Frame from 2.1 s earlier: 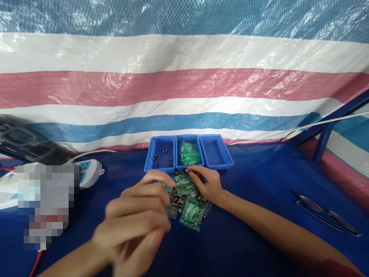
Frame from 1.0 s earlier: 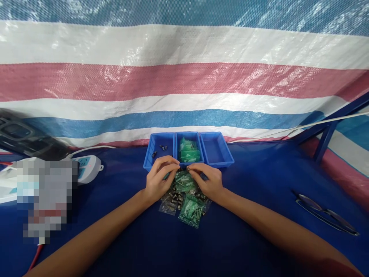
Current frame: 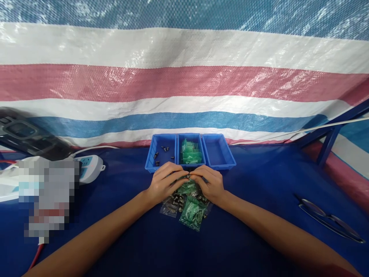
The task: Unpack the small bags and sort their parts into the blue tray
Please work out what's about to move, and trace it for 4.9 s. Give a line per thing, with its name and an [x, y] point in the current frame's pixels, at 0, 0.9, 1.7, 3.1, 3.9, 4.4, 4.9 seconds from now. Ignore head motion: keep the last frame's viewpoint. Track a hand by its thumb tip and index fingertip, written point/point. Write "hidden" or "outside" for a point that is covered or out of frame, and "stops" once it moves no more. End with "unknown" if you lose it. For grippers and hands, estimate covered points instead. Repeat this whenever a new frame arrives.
left hand: [186, 180]/[190, 174] [185, 178]/[189, 172] [184, 177]/[188, 172] [182, 177]/[185, 172] [180, 176]/[184, 171] [180, 175]/[184, 169] [183, 176]/[185, 171]

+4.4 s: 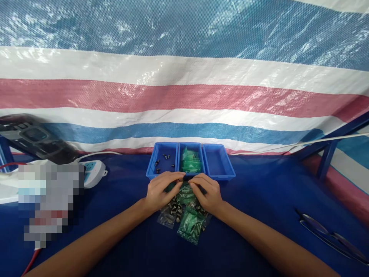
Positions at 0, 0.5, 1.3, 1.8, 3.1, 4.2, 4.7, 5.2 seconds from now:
left hand: [180, 183]/[185, 177] [184, 184]/[186, 179] [186, 189]/[183, 186] [185, 189]/[183, 188] [182, 184]/[184, 181] [183, 186]/[185, 181] [182, 185]/[186, 182] [183, 187]/[185, 186]
right hand: [193, 185]/[187, 184] [194, 185]/[190, 185] [192, 188]/[188, 183] [192, 188]/[188, 183] [192, 187]/[188, 183] [192, 188]/[188, 183] [192, 188]/[188, 184] [190, 192]/[187, 187]

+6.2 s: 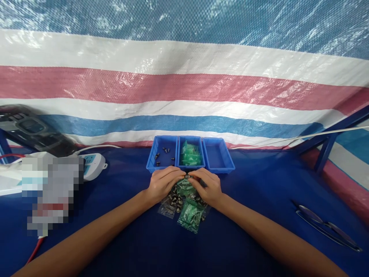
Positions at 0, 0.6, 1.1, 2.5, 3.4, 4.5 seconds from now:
left hand: [181, 177]/[186, 175] [183, 178]/[188, 174] [180, 176]/[181, 175] [185, 181]/[189, 175] [167, 148]/[168, 141] [186, 219]/[178, 210]
right hand: [191, 179]/[188, 175] [191, 179]/[187, 174] [192, 178]/[188, 178] [193, 178]/[188, 176] [197, 175]/[191, 173] [206, 191]/[210, 183]

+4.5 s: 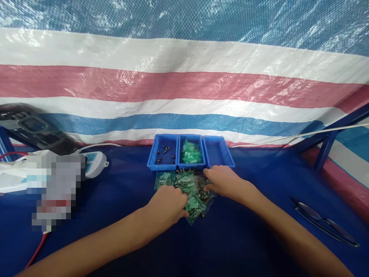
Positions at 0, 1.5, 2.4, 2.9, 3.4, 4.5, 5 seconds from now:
clear bag of dark screws: [201, 184] [194, 181] [188, 181] [188, 182] [190, 180] [189, 181] [189, 183]
left hand: [186, 215]/[179, 207] [190, 173]/[191, 163] [184, 170]/[185, 171] [184, 173]/[186, 171] [186, 175]/[187, 173] [186, 177]/[189, 174] [186, 177]/[187, 176]
right hand: [206, 189]/[210, 181] [198, 172]/[200, 175] [192, 173]/[193, 175] [195, 173]/[193, 171] [195, 172]/[194, 174] [196, 174]/[193, 176] [196, 175]/[192, 176]

